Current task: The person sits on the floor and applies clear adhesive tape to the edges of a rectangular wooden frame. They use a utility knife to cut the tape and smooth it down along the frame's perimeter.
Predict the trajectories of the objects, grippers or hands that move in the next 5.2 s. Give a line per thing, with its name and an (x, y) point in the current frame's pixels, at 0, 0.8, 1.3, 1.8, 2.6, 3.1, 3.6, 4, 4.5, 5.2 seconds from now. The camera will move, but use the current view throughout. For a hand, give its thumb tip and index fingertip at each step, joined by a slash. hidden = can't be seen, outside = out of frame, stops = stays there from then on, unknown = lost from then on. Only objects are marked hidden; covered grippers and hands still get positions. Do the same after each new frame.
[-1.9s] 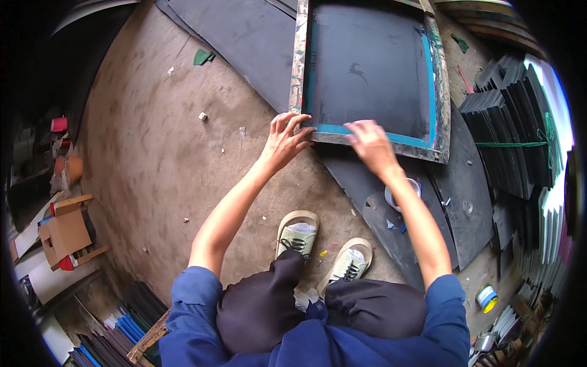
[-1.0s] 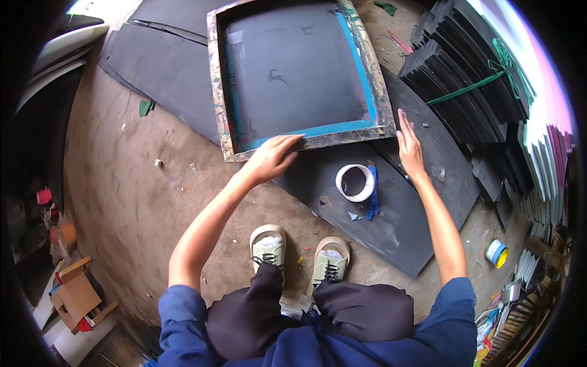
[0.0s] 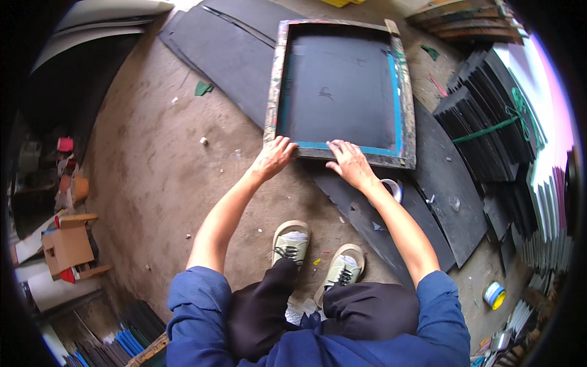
wooden screen-printing frame: (340, 92) (355, 54) outside (334, 70) (345, 98) (342, 105) stops
roll of clear tape: (391, 191) (391, 191) (391, 191) (391, 191) (391, 191) (371, 197) (352, 335) (358, 325) (359, 322) (328, 251)
left hand: (292, 158)/(295, 145) (297, 126)/(302, 131) (286, 99)/(262, 84) (285, 165)/(285, 143) (321, 156)/(322, 141) (334, 187)/(343, 154) (298, 301)/(317, 255) (292, 300)/(337, 309) (316, 304)/(346, 324) (347, 232)/(345, 208)
right hand: (331, 163)/(332, 142) (381, 139)/(364, 124) (385, 75)/(399, 77) (434, 138)/(447, 114) (407, 156)/(413, 144) (382, 211)/(384, 197) unknown

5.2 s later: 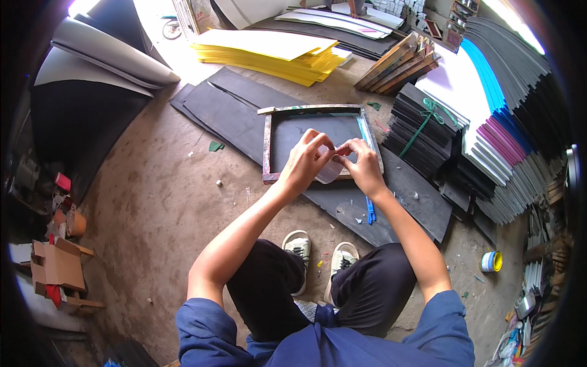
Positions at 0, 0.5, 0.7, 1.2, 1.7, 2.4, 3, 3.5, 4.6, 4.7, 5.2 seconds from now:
roll of clear tape: (328, 166) (340, 152) (331, 149) (343, 163) (327, 163) (310, 162) (279, 165) (265, 172) (275, 165) (275, 165) (259, 173)
left hand: (334, 154)/(330, 146) (340, 172)/(334, 156) (338, 163)/(326, 154) (334, 169)/(328, 160) (316, 157)/(309, 159) (303, 153)/(300, 159) (270, 149)/(277, 156) (263, 159)/(261, 167) (272, 153)/(268, 161) (271, 153)/(268, 160) (257, 162)/(256, 166)
right hand: (339, 158)/(340, 152) (355, 143)/(358, 140) (352, 145)/(354, 142) (377, 132)/(378, 131) (394, 118)/(394, 118) (409, 129)/(409, 131) (390, 149)/(390, 150) (383, 165)/(386, 160) (381, 175)/(392, 169) stops

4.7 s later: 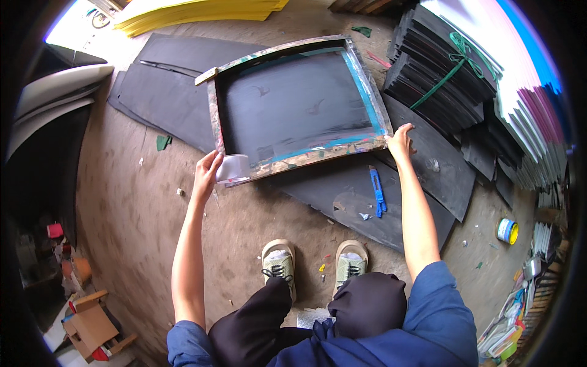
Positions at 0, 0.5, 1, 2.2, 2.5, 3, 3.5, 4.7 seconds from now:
roll of clear tape: (233, 170) (216, 181) (213, 187) (237, 194) (241, 191) (249, 190) (249, 191) (307, 179)
blue utility knife: (378, 191) (378, 191) (378, 191) (377, 197) (354, 192) (272, 199) (276, 208) (340, 172)
left hand: (223, 154)/(223, 161) (208, 167)/(211, 169) (224, 174)/(216, 177) (252, 179)/(242, 180) (255, 177)/(246, 177) (261, 176)/(246, 175) (259, 174)/(249, 176) (309, 198)/(307, 190)
right hand: (388, 137)/(408, 126) (392, 136)/(407, 125) (396, 133)/(409, 124) (374, 170)/(384, 161) (350, 188)/(354, 177) (267, 187)/(275, 182) (273, 198)/(278, 192) (348, 173)/(348, 160)

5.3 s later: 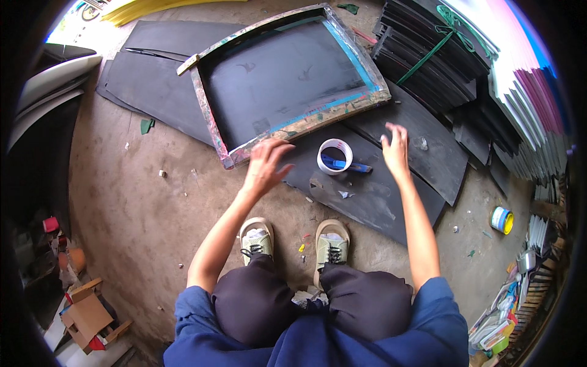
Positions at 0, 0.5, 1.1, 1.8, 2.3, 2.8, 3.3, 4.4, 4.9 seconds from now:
roll of clear tape: (335, 156) (335, 156) (335, 156) (335, 156) (335, 156) (335, 156) (335, 156) (345, 183) (343, 184)
strip of clear tape: (312, 121) (310, 131) (301, 145) (300, 146) (296, 145) (294, 142) (294, 145) (286, 144) (285, 144)
left hand: (290, 167)/(288, 144) (241, 159)/(228, 132) (220, 167)/(219, 161) (218, 170)/(215, 165) (210, 179)/(206, 174) (208, 166)/(201, 163) (204, 168)/(194, 165) (196, 155)/(188, 157) (194, 168)/(188, 168)
right hand: (385, 137)/(389, 124) (384, 110)/(390, 99) (378, 117)/(377, 112) (387, 123)/(386, 117) (389, 126)/(387, 118) (383, 119)/(382, 115) (387, 127)/(395, 113) (353, 176)/(362, 170) (374, 124)/(375, 120)

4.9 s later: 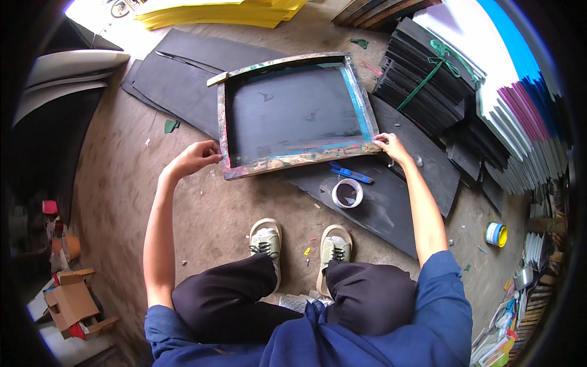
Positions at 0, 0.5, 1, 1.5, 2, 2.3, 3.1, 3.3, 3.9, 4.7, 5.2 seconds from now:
strip of clear tape: (299, 155) (298, 157) (302, 160) (299, 155) (301, 150) (299, 151) (302, 142) (305, 139) (304, 139) (296, 114) (285, 147)
left hand: (224, 158)/(218, 159) (222, 164)/(217, 163) (222, 168)/(219, 166) (222, 145)/(219, 148) (222, 139)/(219, 141) (223, 140)/(220, 143) (231, 131)/(229, 137) (232, 126)/(229, 132) (230, 126)/(226, 132) (213, 118)/(211, 123) (203, 148)/(202, 151)
right hand: (375, 143)/(376, 140) (378, 150)/(380, 148) (383, 153)/(381, 147) (377, 154)/(375, 158) (382, 139)/(381, 145) (373, 149)/(371, 155) (382, 146)/(377, 148) (384, 141)/(383, 150) (376, 150)/(379, 141) (379, 119)/(381, 115) (362, 150)/(364, 142)

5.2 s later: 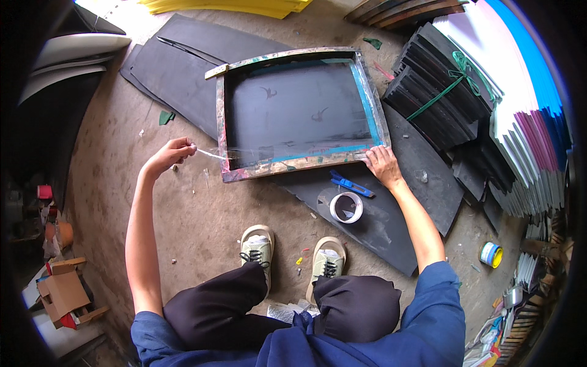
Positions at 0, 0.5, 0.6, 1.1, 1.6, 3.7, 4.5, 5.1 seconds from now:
strip of clear tape: (284, 153) (285, 161) (282, 164) (278, 174) (287, 158) (334, 142) (303, 156) (303, 157)
left hand: (195, 149)/(194, 153) (198, 155)/(195, 159) (195, 158)/(192, 162) (194, 180)/(189, 181) (192, 176)/(188, 175) (213, 165)/(210, 161) (225, 170)/(221, 168) (232, 168)/(228, 165)
right hand: (366, 159)/(369, 152) (369, 168)/(368, 156) (371, 167)/(369, 158) (360, 159)/(364, 152) (394, 134)/(394, 133) (460, 119)/(464, 115) (388, 142)/(389, 141) (382, 144)/(385, 140)

